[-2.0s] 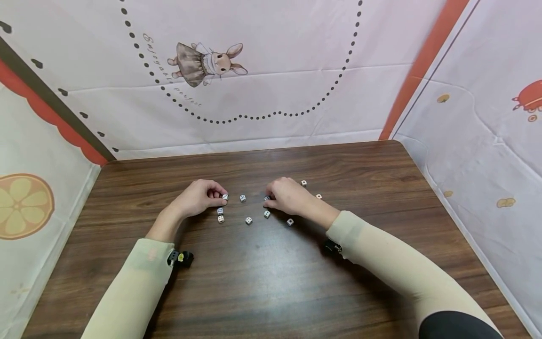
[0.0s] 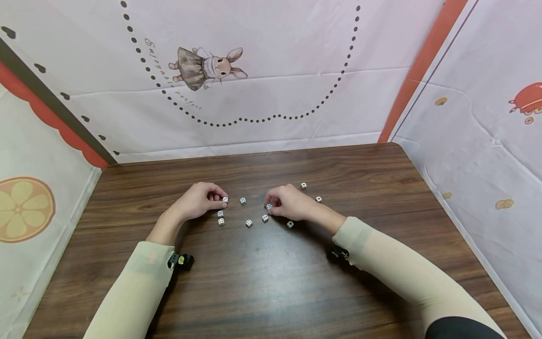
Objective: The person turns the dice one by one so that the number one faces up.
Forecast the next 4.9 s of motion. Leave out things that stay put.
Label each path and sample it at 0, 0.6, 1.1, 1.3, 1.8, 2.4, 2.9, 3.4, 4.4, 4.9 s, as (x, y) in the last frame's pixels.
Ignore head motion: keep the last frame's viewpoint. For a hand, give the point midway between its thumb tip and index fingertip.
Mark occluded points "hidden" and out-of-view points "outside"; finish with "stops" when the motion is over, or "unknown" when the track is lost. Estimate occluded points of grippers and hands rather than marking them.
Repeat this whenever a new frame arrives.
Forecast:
right hand: (264, 210) (268, 211) (268, 211) (268, 210) (268, 213) (259, 221) (265, 220) (269, 222) (271, 211) (289, 195)

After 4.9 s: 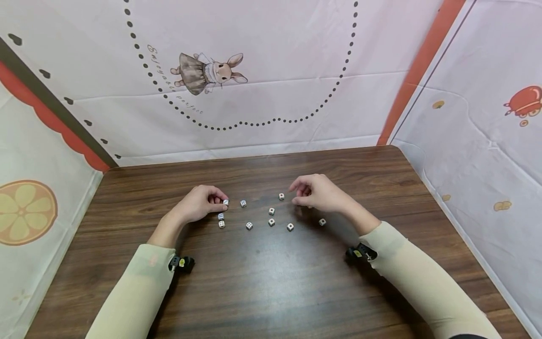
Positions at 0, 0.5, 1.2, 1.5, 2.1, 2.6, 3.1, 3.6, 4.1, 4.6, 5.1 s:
right hand: (289, 197) (314, 200) (316, 204) stops

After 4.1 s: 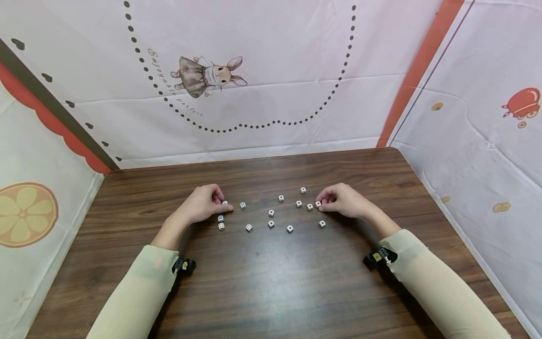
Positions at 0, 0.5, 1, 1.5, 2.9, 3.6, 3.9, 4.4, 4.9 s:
left hand: (222, 206) (221, 206) (222, 206) (219, 204) (216, 221) (218, 219) (216, 218) stops

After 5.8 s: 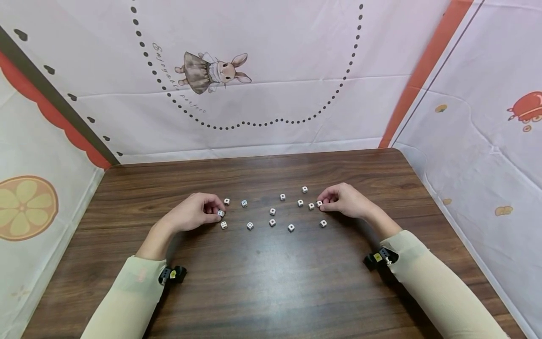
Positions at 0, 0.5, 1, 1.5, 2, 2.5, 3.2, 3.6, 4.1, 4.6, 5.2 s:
left hand: (218, 216) (216, 215) (217, 214) (218, 213) (216, 213) (217, 215) (215, 212) (213, 214) (219, 226) stops

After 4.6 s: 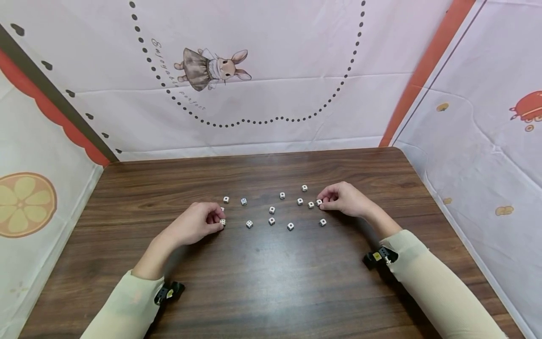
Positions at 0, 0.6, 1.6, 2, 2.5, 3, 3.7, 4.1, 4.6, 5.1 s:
left hand: (218, 225) (216, 226) (220, 225) (220, 224) (217, 224) (215, 224) (220, 223) (239, 222) (247, 224) (245, 229)

